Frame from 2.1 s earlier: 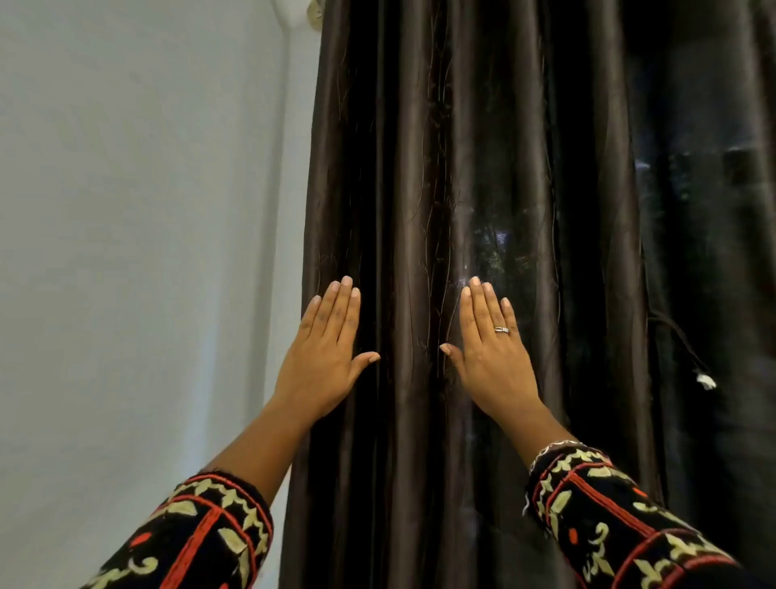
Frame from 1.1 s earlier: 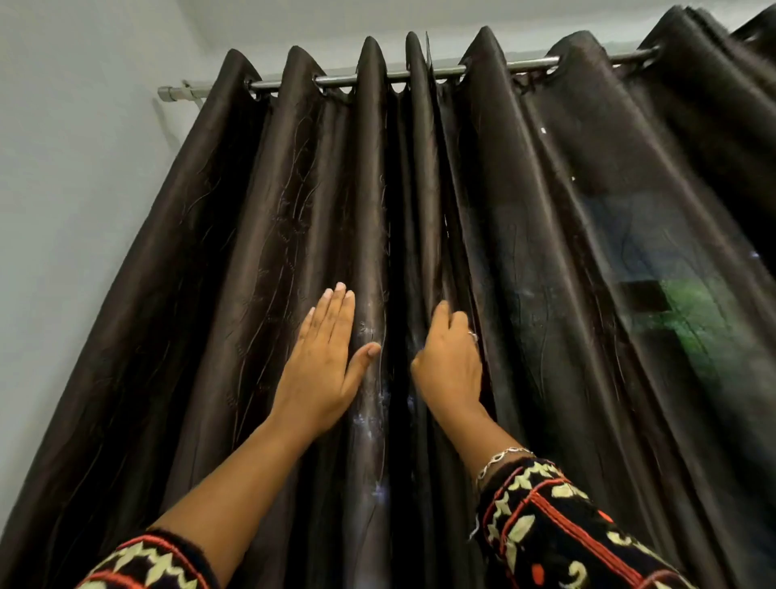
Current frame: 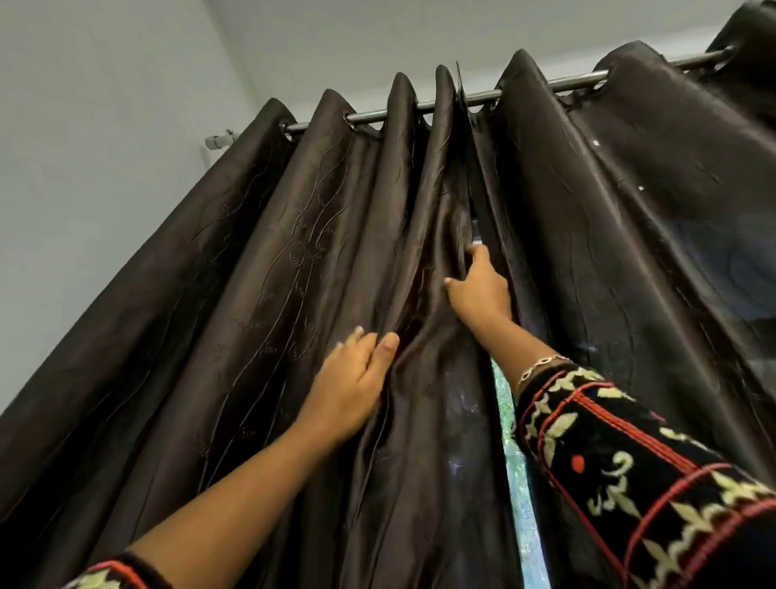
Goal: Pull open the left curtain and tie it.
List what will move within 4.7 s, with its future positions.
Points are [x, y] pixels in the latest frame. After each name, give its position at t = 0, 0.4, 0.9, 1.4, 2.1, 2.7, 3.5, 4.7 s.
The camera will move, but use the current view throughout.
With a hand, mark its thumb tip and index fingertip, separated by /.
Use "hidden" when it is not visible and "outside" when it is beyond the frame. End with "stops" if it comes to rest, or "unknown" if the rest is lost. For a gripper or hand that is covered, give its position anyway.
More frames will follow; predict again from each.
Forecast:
dark brown eyelet curtain: [309, 334] [422, 331] [477, 333] [528, 335] [399, 333] [343, 333] [303, 334] [392, 361]
dark brown eyelet curtain: [630, 298] [722, 217] outside outside [259, 232] stops
left hand: [389, 336]/[396, 343] [442, 335]/[417, 290] unknown
right hand: [456, 281]/[468, 244] [670, 254]/[670, 264] unknown

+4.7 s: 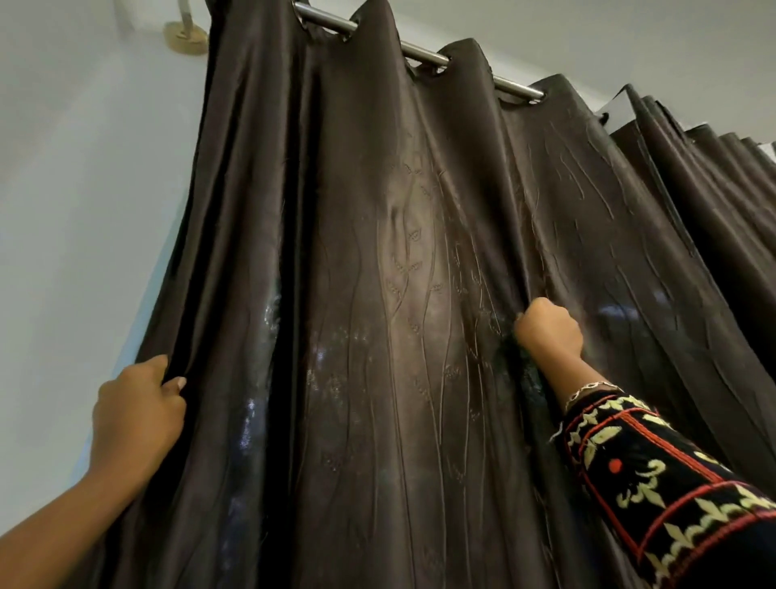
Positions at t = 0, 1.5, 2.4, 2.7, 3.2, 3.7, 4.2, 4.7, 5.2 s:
dark brown eyelet curtain: [406, 316] [396, 296] [248, 263] [124, 235] outside [168, 250] [448, 267] [430, 348] [402, 504]
left hand: [169, 378]/[164, 398] [198, 389]/[200, 390] [99, 370]/[102, 355] outside outside [118, 336]/[168, 328] [462, 352]/[486, 337] [436, 441]/[416, 363] outside
right hand: [520, 318]/[536, 316] [557, 325]/[612, 302] [276, 286]/[286, 251] [50, 241]/[88, 201] outside [187, 278]/[192, 257] [493, 330]/[481, 331] [487, 424]/[479, 419] outside

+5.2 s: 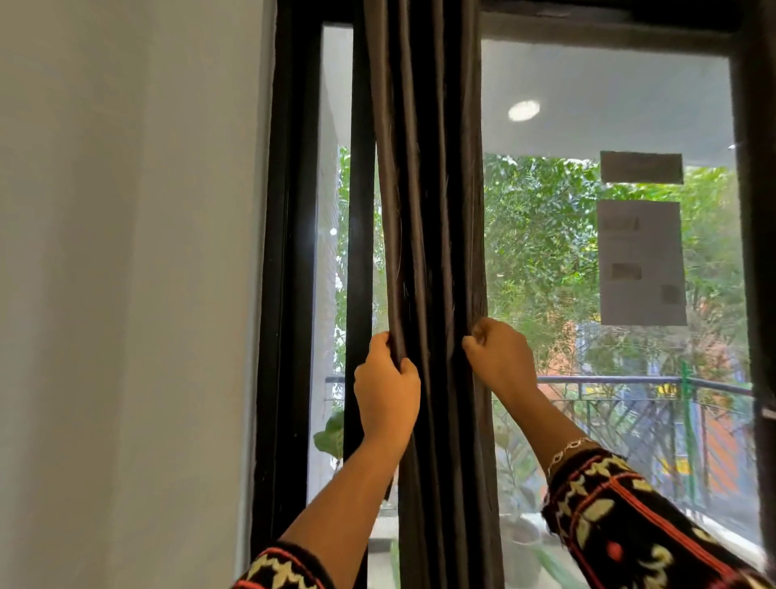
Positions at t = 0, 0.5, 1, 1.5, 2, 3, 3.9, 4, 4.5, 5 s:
dark brown eyelet curtain: [436, 291] [372, 321] [339, 348] [370, 377] [387, 390] [362, 393] [370, 401] stops
left hand: [402, 355]/[396, 332] [396, 410]/[362, 361] [347, 460]/[341, 418] [391, 488]/[392, 448] [374, 476]/[347, 433] [393, 526]/[397, 507] [357, 484]/[318, 461] [342, 495]/[319, 456] [374, 531]/[374, 497] [366, 516]/[348, 470]
right hand: [470, 337]/[475, 346] [416, 376]/[424, 370] [385, 406]/[382, 428] [384, 417]/[386, 451] [417, 430]/[418, 464] [379, 434]/[385, 483] [382, 451]/[382, 458] [384, 451]/[385, 462] [356, 455]/[355, 495] [370, 462]/[366, 467]

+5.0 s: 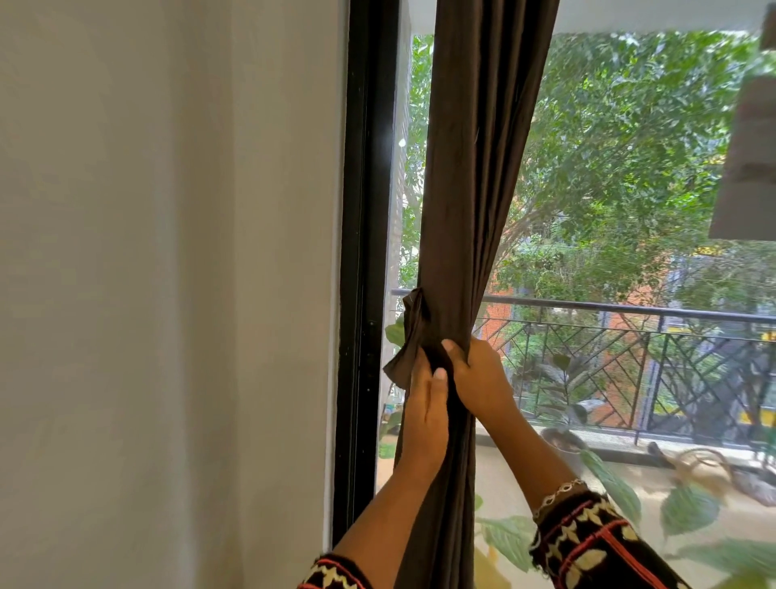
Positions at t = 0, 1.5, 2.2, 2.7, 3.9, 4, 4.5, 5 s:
dark brown eyelet curtain: [451, 285] [432, 257] [425, 263] [418, 268] [440, 270] [444, 269] [449, 275] [446, 283]
brown fabric curtain tie: [406, 340] [406, 340] [406, 340] [378, 322] [425, 321] [433, 328] [437, 334] [430, 328]
left hand: [442, 374]/[427, 340] [408, 325]/[420, 324] [412, 321]/[425, 318] [415, 325]/[412, 317] [417, 329]/[419, 307] [418, 326]/[421, 316] [415, 327]/[423, 319] [426, 339]/[432, 336]
right hand: [446, 336]/[442, 342] [462, 291]/[459, 288] [430, 351]/[433, 320] [405, 375]/[403, 353] [439, 329]/[442, 308] [427, 334]/[441, 307] [433, 335]/[446, 313] [458, 330]/[458, 320]

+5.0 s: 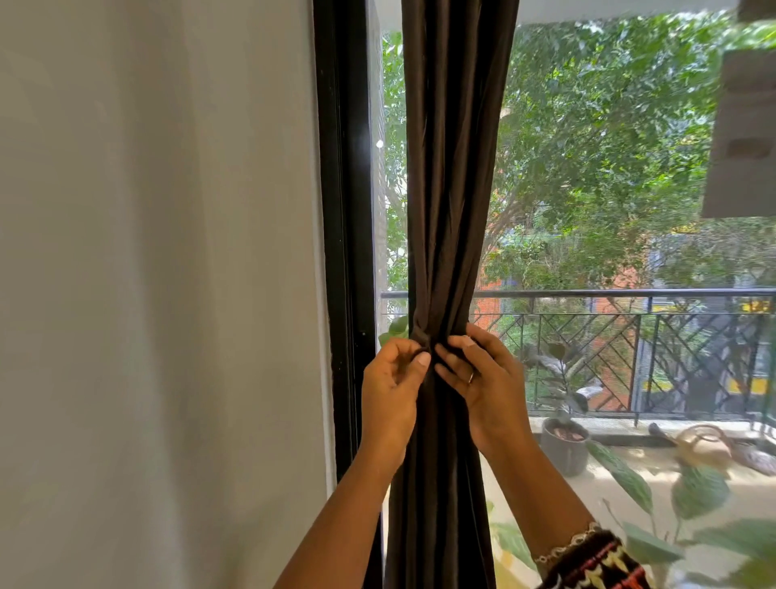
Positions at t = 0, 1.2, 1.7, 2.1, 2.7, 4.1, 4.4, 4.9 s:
dark brown eyelet curtain: [443, 291] [444, 288] [451, 279] [449, 281] [440, 280] [430, 287] [426, 285] [445, 292]
brown fabric curtain tie: [429, 344] [458, 347] [472, 353] [467, 346] [441, 322] [430, 324] [433, 342] [444, 337]
left hand: [426, 354]/[433, 351] [455, 312]/[452, 322] [488, 325]/[461, 329] [453, 328]/[464, 322] [428, 320]/[437, 317] [411, 329]/[425, 319] [406, 337]/[426, 319] [421, 330]/[428, 324]
right hand: [459, 341]/[458, 330] [435, 361]/[427, 347] [444, 359]/[440, 343] [462, 384]/[456, 356] [456, 314]/[446, 311] [448, 331]/[439, 323] [442, 370]/[433, 365] [448, 353]/[457, 349]

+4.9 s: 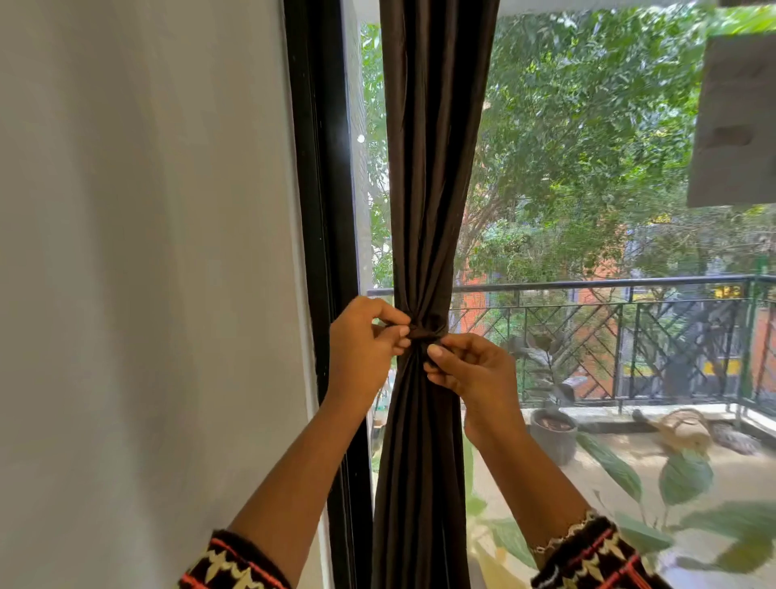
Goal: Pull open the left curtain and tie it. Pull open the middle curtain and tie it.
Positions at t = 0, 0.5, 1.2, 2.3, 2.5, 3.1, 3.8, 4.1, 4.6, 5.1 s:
dark brown eyelet curtain: [424, 285] [425, 280] [468, 204] outside outside outside [271, 133] [320, 442] stops
brown fabric curtain tie: [423, 334] [422, 336] [451, 340] hidden hidden hidden hidden [308, 327] stops
left hand: [400, 326]/[407, 320] [373, 323]/[382, 323] [444, 332]/[436, 334] [424, 11]/outside outside [284, 42]/outside [310, 249]/[283, 215] [350, 388]/[317, 351] outside/[380, 554] outside
right hand: [430, 350]/[439, 346] [465, 355]/[467, 355] [458, 341]/[458, 350] outside outside outside [354, 194]/[388, 146] [394, 363]/[423, 314] [442, 563]/[471, 495] outside

